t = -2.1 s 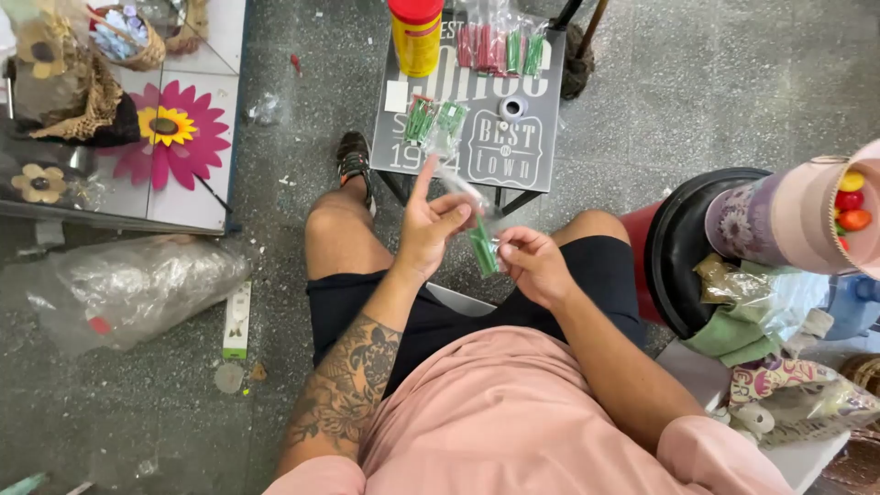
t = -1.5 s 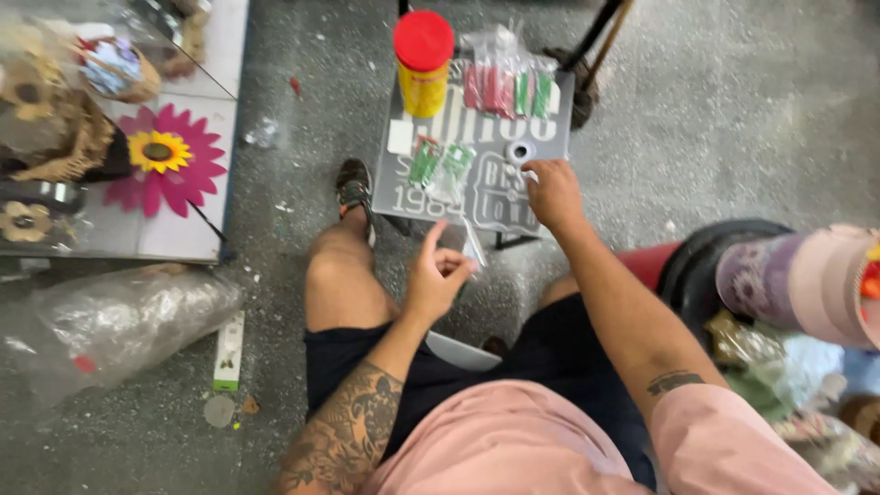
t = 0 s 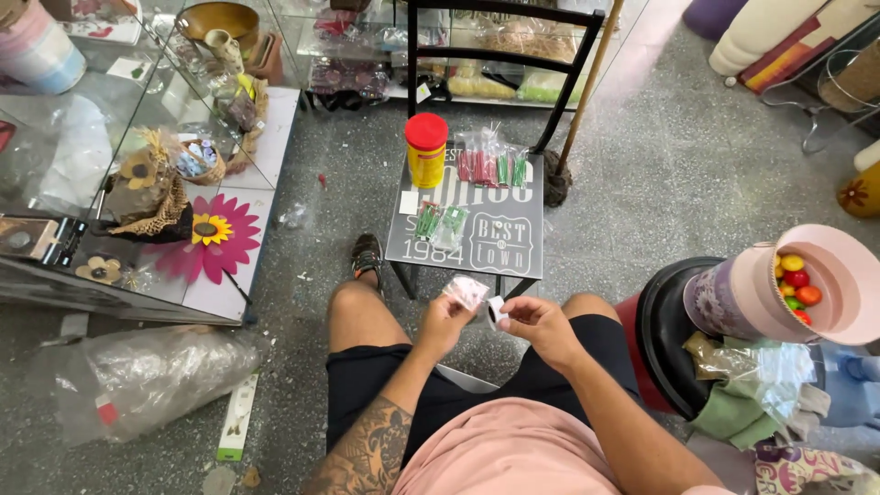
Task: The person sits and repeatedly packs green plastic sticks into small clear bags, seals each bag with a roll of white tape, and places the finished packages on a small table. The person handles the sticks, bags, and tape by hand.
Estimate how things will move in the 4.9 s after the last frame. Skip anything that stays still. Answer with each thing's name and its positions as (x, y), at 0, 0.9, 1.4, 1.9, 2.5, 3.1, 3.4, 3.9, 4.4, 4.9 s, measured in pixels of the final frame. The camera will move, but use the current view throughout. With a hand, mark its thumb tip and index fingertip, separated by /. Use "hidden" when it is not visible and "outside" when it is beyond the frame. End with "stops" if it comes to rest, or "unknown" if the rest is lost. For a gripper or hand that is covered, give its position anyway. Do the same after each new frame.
clear bag of green sticks: (465, 294) (465, 291) (466, 305) (471, 291) (467, 314) (465, 298) (465, 297) (473, 298) (464, 288) (465, 286)
roll of white tape: (496, 313) (482, 304) (482, 306) (485, 306) (483, 312) (485, 315) (488, 312) (487, 302) stops
right hand: (496, 325)/(499, 308) (483, 320)/(485, 295) (486, 314)/(488, 299) (484, 315)/(484, 296) (482, 327)/(485, 310) (516, 317)/(522, 300) (534, 298)/(543, 292) (489, 313)/(494, 292) (487, 312)/(488, 284) (492, 310)/(490, 294)

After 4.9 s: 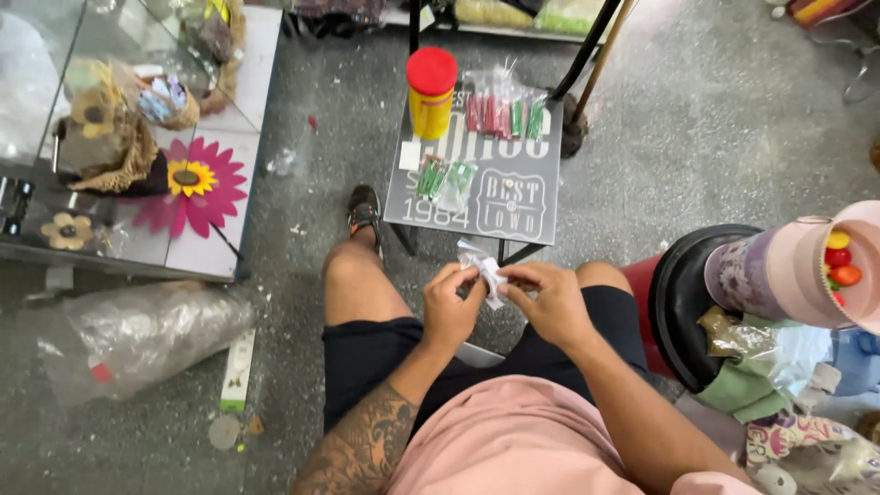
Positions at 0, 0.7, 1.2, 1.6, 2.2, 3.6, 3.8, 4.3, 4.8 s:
clear bag of green sticks: (470, 260) (465, 259) (463, 259) (463, 259) (461, 257) (466, 260) (479, 256) (519, 313) (496, 326)
roll of white tape: (491, 275) (488, 279) (487, 278) (486, 278) (487, 276) (528, 204) stops
left hand: (481, 278)/(480, 273) (482, 279)/(480, 277) (482, 278)/(480, 278) (481, 278)/(477, 277) (480, 276)/(477, 276) (472, 263)/(474, 253) (481, 268)/(474, 242) (504, 312)/(497, 302) (455, 278)/(509, 301)
right hand: (500, 289)/(498, 271) (493, 286)/(492, 278) (489, 286)/(490, 279) (490, 284)/(492, 280) (490, 291)/(510, 260) (519, 220)/(530, 185) (509, 250)/(531, 206) (545, 282)/(588, 240) (497, 368)/(512, 303)

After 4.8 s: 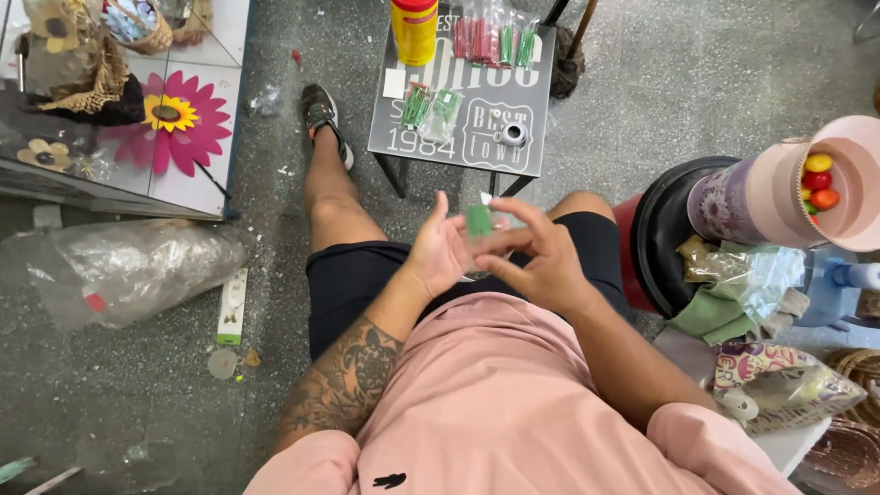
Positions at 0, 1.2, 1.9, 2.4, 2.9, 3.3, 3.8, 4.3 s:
clear bag of green sticks: (478, 231) (489, 240) (496, 248) (498, 251) (501, 251) (499, 252) (500, 245) (503, 243)
left hand: (439, 188)/(494, 213) (491, 221)/(503, 206) (505, 234)/(518, 221) (508, 239)/(519, 223) (508, 241)/(520, 224) (508, 244)/(521, 232) stops
right hand: (478, 266)/(493, 200) (506, 221)/(535, 187) (521, 201)/(511, 205) (504, 216)/(499, 202) (501, 216)/(500, 202) (503, 228)/(490, 191) (511, 220)/(505, 188) (511, 211)/(501, 185)

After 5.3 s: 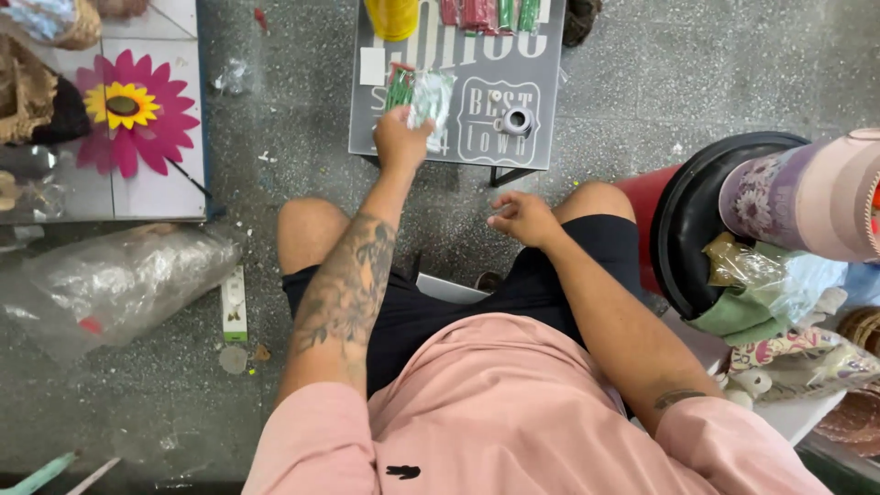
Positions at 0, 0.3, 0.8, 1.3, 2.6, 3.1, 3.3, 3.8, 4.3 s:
clear bag of green sticks: (529, 14) (529, 14) (529, 14) (529, 14) outside (523, 16) (538, 21) (565, 64) (533, 130)
left hand: (438, 123)/(416, 114) (439, 107)/(417, 97) (429, 113)/(415, 100) (415, 114)/(403, 105) (449, 139)/(443, 130) (444, 146)/(437, 135) (444, 149)/(438, 137) (448, 165)/(444, 148) (473, 183)/(458, 152)
right hand: (492, 222)/(496, 207) (493, 224)/(495, 209) (491, 221)/(493, 208) (494, 217)/(496, 206) (492, 18)/(508, 16) (515, 28)/(542, 7) (524, 41)/(555, 24) (554, 81)/(562, 78) (510, 153)/(521, 138)

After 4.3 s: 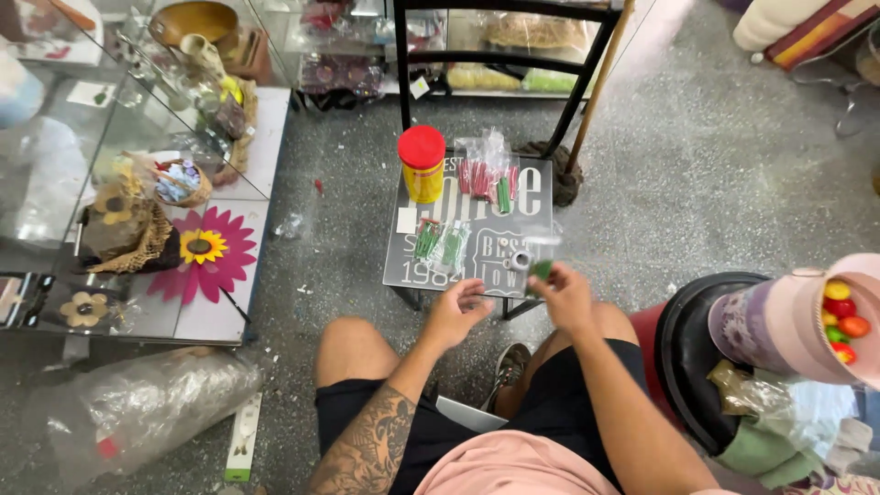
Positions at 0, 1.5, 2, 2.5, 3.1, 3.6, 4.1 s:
clear bag of green sticks: (540, 265) (490, 418) (483, 414) (498, 445) (456, 346) (450, 331) (456, 332)
left hand: (493, 306)/(480, 282) (459, 373)/(520, 397) (492, 388)/(495, 363) (512, 412)/(516, 385) (452, 320)/(458, 306) (448, 308)/(455, 299) (443, 307)/(446, 293)
right hand: (523, 283)/(531, 272) (501, 444)/(508, 419) (509, 441)/(515, 424) (503, 414)/(514, 406) (517, 322)/(521, 312) (474, 360)/(476, 352) (475, 363)/(489, 328)

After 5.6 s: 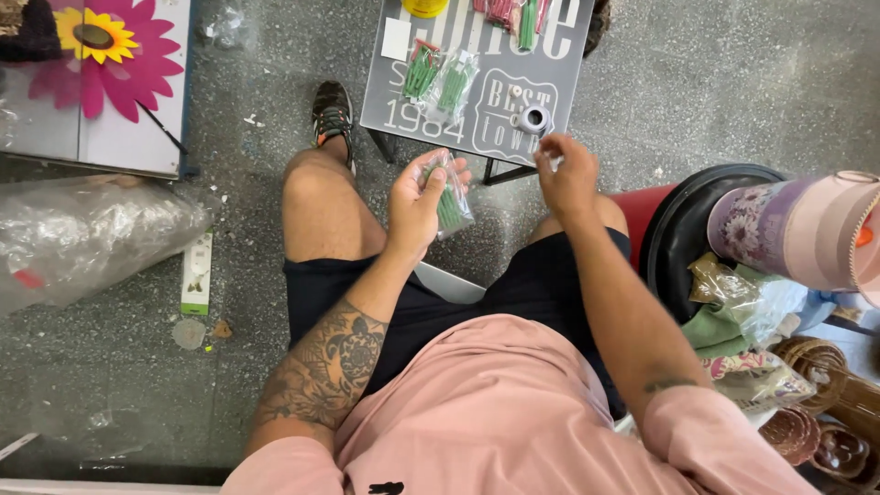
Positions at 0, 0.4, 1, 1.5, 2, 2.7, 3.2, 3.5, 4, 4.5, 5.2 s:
roll of white tape: (533, 118) (524, 109) (524, 111) (508, 175) (507, 184) (507, 188) (515, 190) (539, 132) (532, 116) stops
clear bag of green sticks: (448, 197) (449, 198) (450, 199) (474, 193) (476, 201) (480, 209) (482, 211) (468, 203) (464, 210) (479, 254) (509, 253)
left hand: (440, 172)/(444, 152) (448, 170)/(452, 153) (448, 173)/(447, 154) (481, 197)/(484, 144) (482, 202)/(489, 153) (492, 211)/(502, 165) (494, 212)/(506, 168) (475, 194)/(478, 151) (478, 192)/(476, 154) (505, 238)/(502, 180) (511, 252)/(509, 224)
right hand: (536, 156)/(539, 144) (529, 133)/(526, 116) (528, 124)/(520, 112) (519, 179)/(522, 157) (505, 207)/(510, 175) (515, 203)/(520, 178) (516, 197)/(528, 187) (534, 134)/(533, 129) (497, 197)/(516, 134) (492, 249)/(509, 172) (522, 243)/(549, 180)

